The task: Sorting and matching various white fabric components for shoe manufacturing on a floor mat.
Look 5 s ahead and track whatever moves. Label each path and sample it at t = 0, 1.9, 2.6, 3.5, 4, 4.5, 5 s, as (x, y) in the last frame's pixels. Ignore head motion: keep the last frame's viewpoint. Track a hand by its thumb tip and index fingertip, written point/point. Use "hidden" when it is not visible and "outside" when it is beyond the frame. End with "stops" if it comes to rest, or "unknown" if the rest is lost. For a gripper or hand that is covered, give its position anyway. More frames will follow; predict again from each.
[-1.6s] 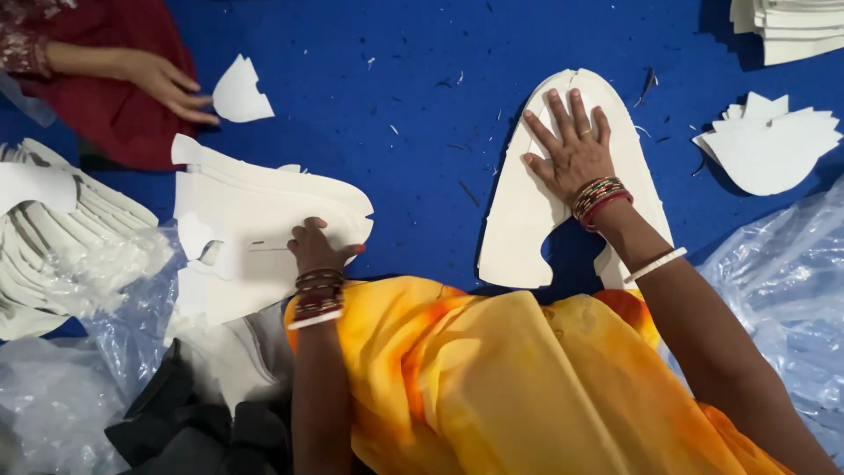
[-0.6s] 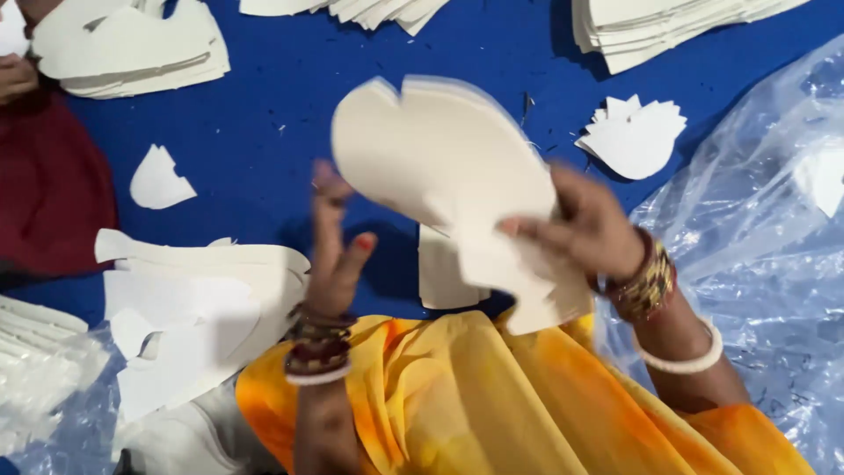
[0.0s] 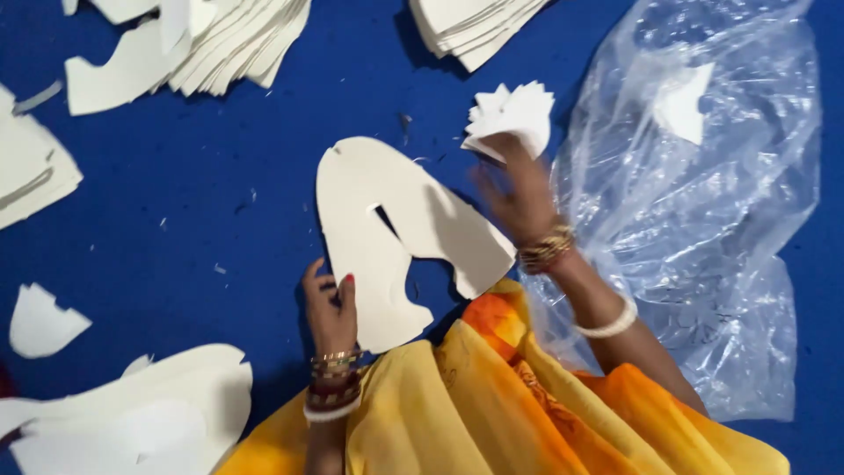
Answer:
small white rounded toe piece: (683, 103) hidden (353, 172) (355, 172) stops
large clear plastic bag: (692, 211) (692, 210) (626, 251) stops
left hand: (351, 282)/(323, 261) (642, 262)/(656, 236) (335, 207)/(325, 186) (346, 199)/(328, 189) (347, 198)/(327, 190) (348, 199)/(334, 212) (229, 400)/(164, 421)
right hand: (493, 176)/(495, 139) (732, 56)/(734, 45) (375, 179)/(381, 172) (377, 173)/(383, 160) (379, 174)/(385, 161) (343, 194)/(324, 162) (326, 235)/(304, 182)

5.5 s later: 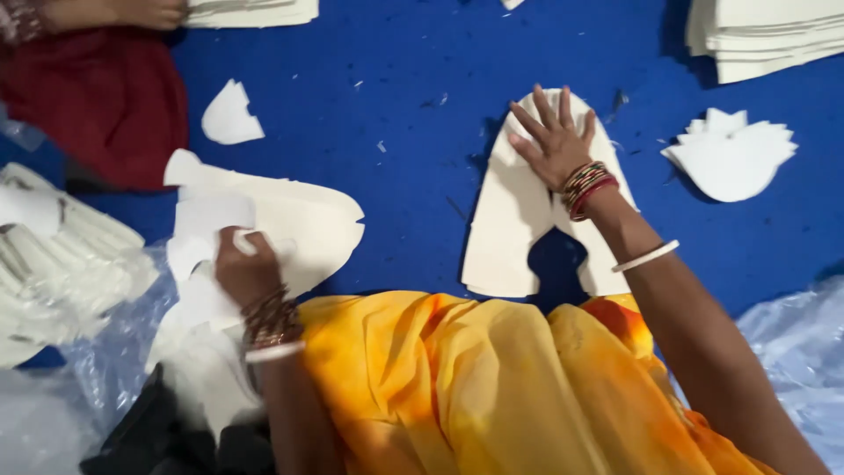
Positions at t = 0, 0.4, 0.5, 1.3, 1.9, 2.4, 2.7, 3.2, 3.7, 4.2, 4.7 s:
cream U-shaped shoe upper: (257, 237) (432, 239) (507, 181) (548, 197) stops
small white rounded toe piece: hidden hidden hidden (753, 158) (604, 148) (552, 128) (552, 127) (549, 129) (547, 130) (543, 127) (539, 137)
left hand: (245, 233)/(244, 230) (359, 232)/(370, 198) (381, 176)/(382, 88) (516, 197)/(516, 160) (563, 168)/(561, 148) (522, 154)/(512, 127) (525, 154)/(512, 129) (523, 158)/(511, 133) (526, 155)/(511, 122) (446, 178)/(439, 158) (372, 229)/(351, 208)
right hand: (503, 146)/(510, 101) (524, 272)/(508, 228) (556, 238)/(557, 202) (757, 174)/(760, 171) (599, 164)/(638, 85) (573, 149)/(579, 144) (573, 145)/(580, 138) (570, 146)/(578, 138) (568, 148)/(577, 138) (499, 157)/(505, 111) (492, 153)/(497, 108)

